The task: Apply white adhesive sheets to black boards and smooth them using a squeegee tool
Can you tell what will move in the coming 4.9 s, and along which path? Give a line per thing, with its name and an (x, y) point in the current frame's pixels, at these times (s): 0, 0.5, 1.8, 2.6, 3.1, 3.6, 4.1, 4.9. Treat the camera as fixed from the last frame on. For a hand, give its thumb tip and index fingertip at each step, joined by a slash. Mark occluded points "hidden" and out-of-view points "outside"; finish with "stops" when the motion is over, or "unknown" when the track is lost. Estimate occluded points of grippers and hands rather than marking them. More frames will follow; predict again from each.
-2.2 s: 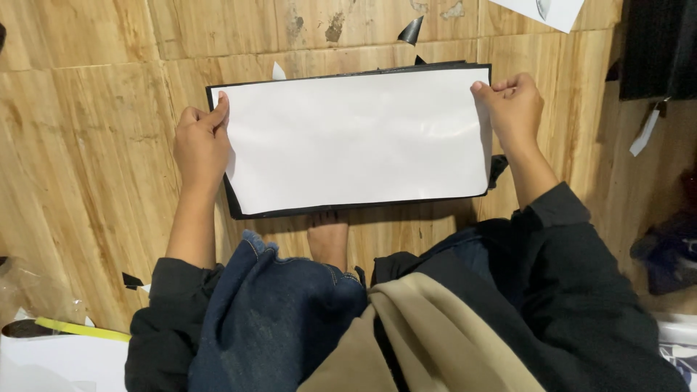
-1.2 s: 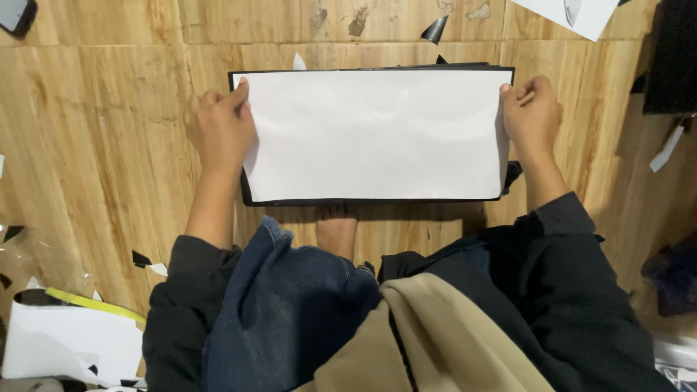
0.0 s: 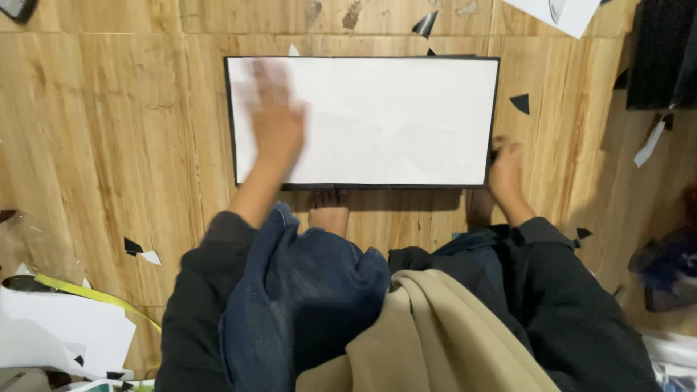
black wiping cloth: (495, 152) (410, 148) (398, 108) (386, 128) (371, 178) (361, 95) (419, 103) (504, 115)
left hand: (305, 110)/(279, 70) (338, 140)/(326, 100) (294, 135)/(276, 99) (294, 137)/(279, 101) (294, 136)/(279, 100) (292, 137)/(276, 101) (293, 138)/(275, 102) (283, 140)/(265, 105)
right hand: (494, 154)/(503, 140) (398, 173)/(382, 166) (379, 118)/(367, 106) (358, 128)/(342, 113) (357, 183)/(343, 165) (331, 86)/(316, 71) (354, 184)/(333, 168) (479, 130)/(499, 104)

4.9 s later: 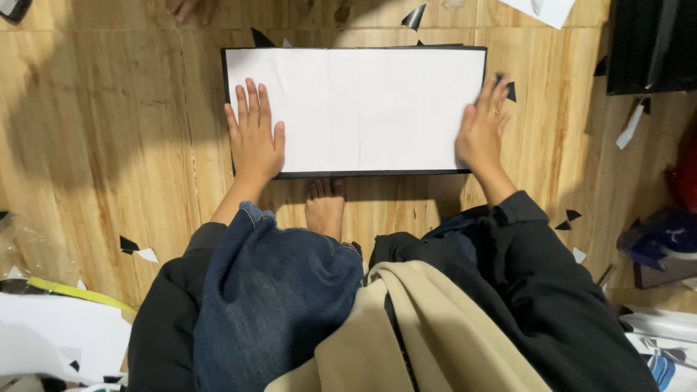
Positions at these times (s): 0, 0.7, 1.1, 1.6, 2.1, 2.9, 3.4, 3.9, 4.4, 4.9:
black wiping cloth: (495, 87) (367, 140) (429, 129) (509, 103) (270, 137) (252, 124) (246, 74) (283, 143) (279, 53) (296, 99)
left hand: (281, 122)/(262, 86) (284, 124)/(265, 87) (283, 122)/(264, 85) (240, 96)/(212, 73) (220, 105)/(218, 91) (213, 122)/(222, 100) (214, 116)/(221, 102) (220, 120)/(221, 103) (220, 120)/(219, 103) (221, 123)/(221, 109)
right hand: (472, 107)/(490, 81) (358, 137)/(368, 96) (420, 136)/(433, 98) (531, 93)/(529, 70) (285, 166)/(262, 141) (257, 148)/(231, 134) (233, 109)/(212, 91) (291, 152)/(282, 151) (284, 38)/(281, 37) (315, 121)/(296, 89)

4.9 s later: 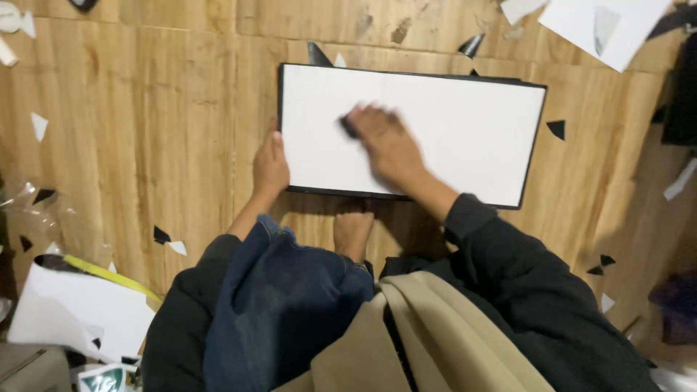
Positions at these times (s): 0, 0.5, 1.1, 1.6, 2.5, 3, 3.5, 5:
black wiping cloth: (354, 124) (453, 134) (434, 87) (416, 199) (540, 155) stops
black-edged brown board: hidden hidden hidden hidden hidden hidden outside (403, 127)
left hand: (275, 138)/(274, 122) (277, 133)/(269, 117) (389, 171)/(393, 133) (387, 169)/(390, 132) outside unknown
right hand: (369, 147)/(356, 115) (454, 150)/(463, 120) (444, 97)/(449, 97) (434, 212)/(432, 203) outside unknown

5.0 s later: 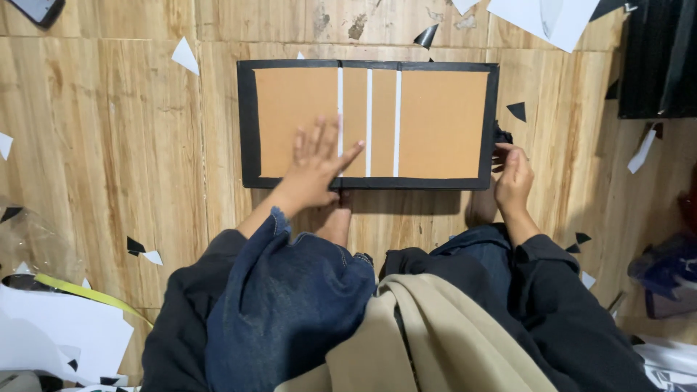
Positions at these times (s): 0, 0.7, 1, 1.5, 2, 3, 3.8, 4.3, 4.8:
black-edged brown board: (368, 124) (373, 109) (368, 112) stops
white adhesive sheet: hidden outside outside outside outside outside (424, 86) (419, 86) (419, 76)
left hand: (337, 199)/(360, 140) (326, 89)/(310, 42) (324, 89)/(309, 46) (319, 92)/(306, 49) (317, 97)/(307, 55) (309, 93)/(302, 59) (336, 25)/outside (333, 15)/outside (267, 20)/(251, 26)
right hand: (518, 152)/(497, 146) outside/(548, 4) outside outside outside outside (542, 95)/(541, 97) (558, 116)/(530, 124) (570, 98)/(588, 91)

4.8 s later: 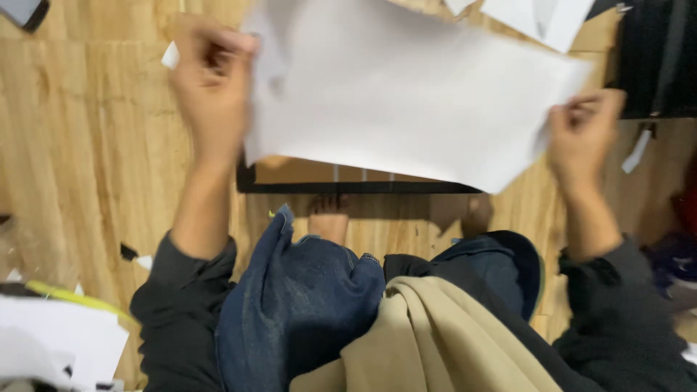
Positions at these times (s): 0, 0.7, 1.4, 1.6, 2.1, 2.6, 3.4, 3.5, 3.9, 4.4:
black wiping cloth: hidden hidden hidden hidden hidden (493, 132) (493, 132) (493, 132) (493, 132) (546, 72)
white adhesive sheet: (408, 93) (374, 129) (370, 121) (369, 122) (358, 128) (354, 127) (359, 124) stops
left hand: (251, 37)/(234, 44) (236, 116)/(247, 79) (242, 109)/(241, 76) (240, 107)/(240, 74) (237, 111)/(240, 82) (235, 111)/(239, 83) (239, 105)/(244, 79) (240, 104)/(246, 78) (255, 119)/(237, 82) (353, 177)/(346, 122)
right hand: (563, 107)/(580, 101) (505, 117)/(490, 101) (487, 99)/(483, 89) (485, 102)/(482, 89) (482, 106)/(479, 84) (482, 100)/(480, 79) (471, 107)/(477, 78) (458, 140)/(481, 79) (509, 132)/(512, 111) (563, 92)/(567, 52)

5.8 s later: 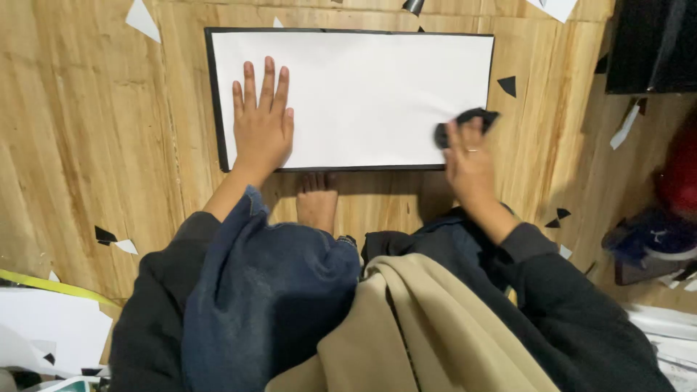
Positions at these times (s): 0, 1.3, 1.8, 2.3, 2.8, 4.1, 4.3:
black wiping cloth: (465, 125) (365, 167) (349, 78) (337, 143) (328, 146) (475, 110) (485, 147)
left hand: (290, 108)/(284, 69) (288, 96)/(270, 54) (286, 94)/(270, 53) (286, 98)/(272, 56) (283, 97)/(272, 56) (346, 122)/(342, 82) (348, 121)/(344, 81)
right hand: (447, 150)/(451, 123) (374, 182)/(365, 155) (352, 70)/(367, 76) (350, 148)/(332, 135) (324, 151)/(315, 144) (447, 143)/(466, 106) (490, 154)/(493, 149)

